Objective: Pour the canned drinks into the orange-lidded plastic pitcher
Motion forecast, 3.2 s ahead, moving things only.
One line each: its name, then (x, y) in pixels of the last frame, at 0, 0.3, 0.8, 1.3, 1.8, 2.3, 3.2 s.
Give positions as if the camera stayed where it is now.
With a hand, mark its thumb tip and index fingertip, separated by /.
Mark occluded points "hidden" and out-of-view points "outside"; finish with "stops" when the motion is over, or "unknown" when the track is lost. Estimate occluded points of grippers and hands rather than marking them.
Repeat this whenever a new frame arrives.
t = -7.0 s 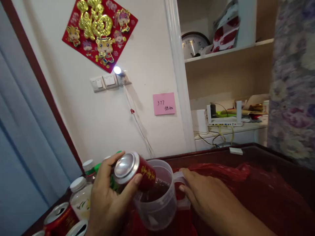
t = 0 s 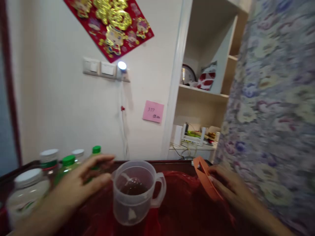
clear plastic pitcher: (135, 193) (136, 195) (136, 201) stops
orange pitcher lid: (207, 179) (171, 166) (130, 176) (127, 184) (129, 186) (130, 186) (131, 182)
right hand: (209, 175)/(205, 175) (171, 161)/(167, 162) (135, 171)/(128, 174) (126, 180)/(128, 187) (128, 184)/(129, 188) (132, 184)/(130, 188) (155, 175)/(148, 185)

